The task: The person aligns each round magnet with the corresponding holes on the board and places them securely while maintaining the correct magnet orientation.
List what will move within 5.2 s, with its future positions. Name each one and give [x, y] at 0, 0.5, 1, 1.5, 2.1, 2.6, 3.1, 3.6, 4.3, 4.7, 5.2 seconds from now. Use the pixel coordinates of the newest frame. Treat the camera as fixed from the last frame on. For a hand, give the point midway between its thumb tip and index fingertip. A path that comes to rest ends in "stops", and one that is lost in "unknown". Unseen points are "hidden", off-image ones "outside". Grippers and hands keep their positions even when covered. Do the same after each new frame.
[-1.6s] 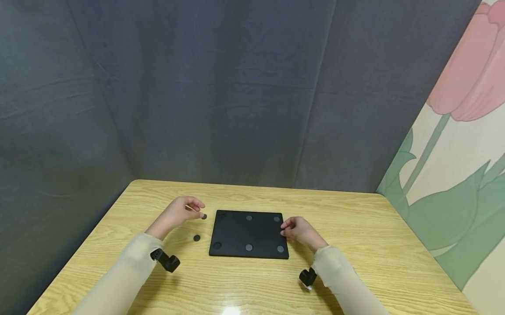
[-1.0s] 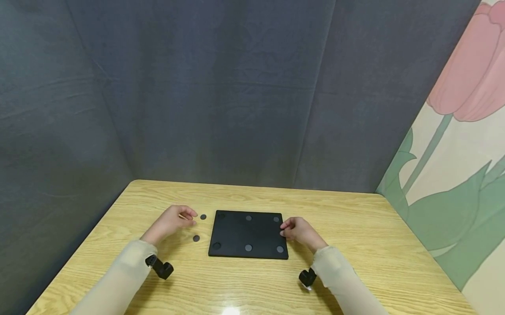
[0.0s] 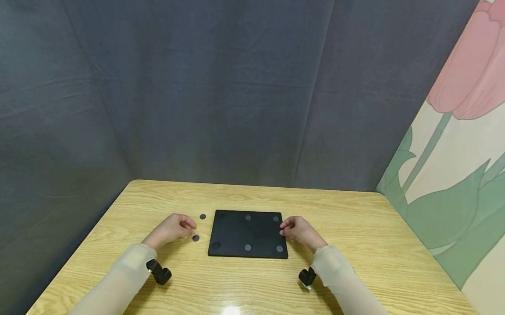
round dark gray magnet: [196, 238] [196, 238] [196, 238] [195, 238] [195, 238] [196, 237] [198, 236] [206, 232] [212, 235] [213, 237] [215, 241]
left hand: [200, 231] [202, 235] [202, 237] [202, 238] [201, 239] [201, 240] [203, 238] [211, 234] [218, 237] [219, 239] [220, 242]

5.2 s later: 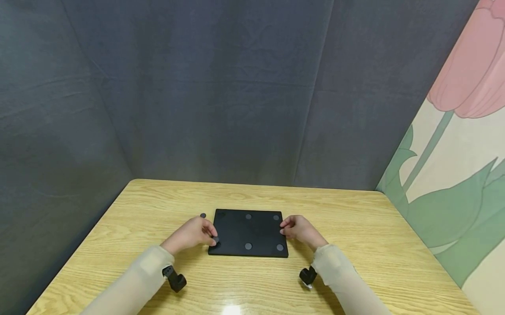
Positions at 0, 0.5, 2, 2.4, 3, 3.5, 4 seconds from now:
left hand: [221, 241] [222, 244] [222, 246] [222, 246] [222, 246] [219, 232] [213, 211]

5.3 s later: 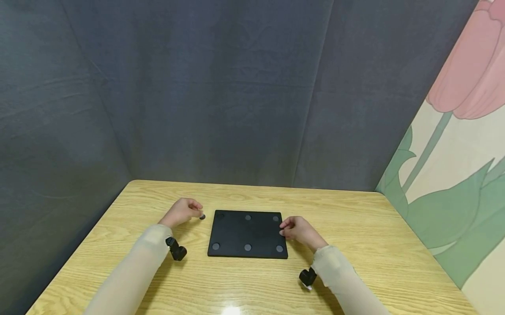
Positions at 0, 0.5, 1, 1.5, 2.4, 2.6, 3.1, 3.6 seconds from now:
round dark gray magnet: [203, 217] [203, 217] [203, 216] [203, 216] [203, 216] [203, 216] [210, 210] [219, 209]
left hand: [208, 212] [208, 214] [209, 216] [209, 217] [208, 218] [209, 217] [215, 212] [224, 210]

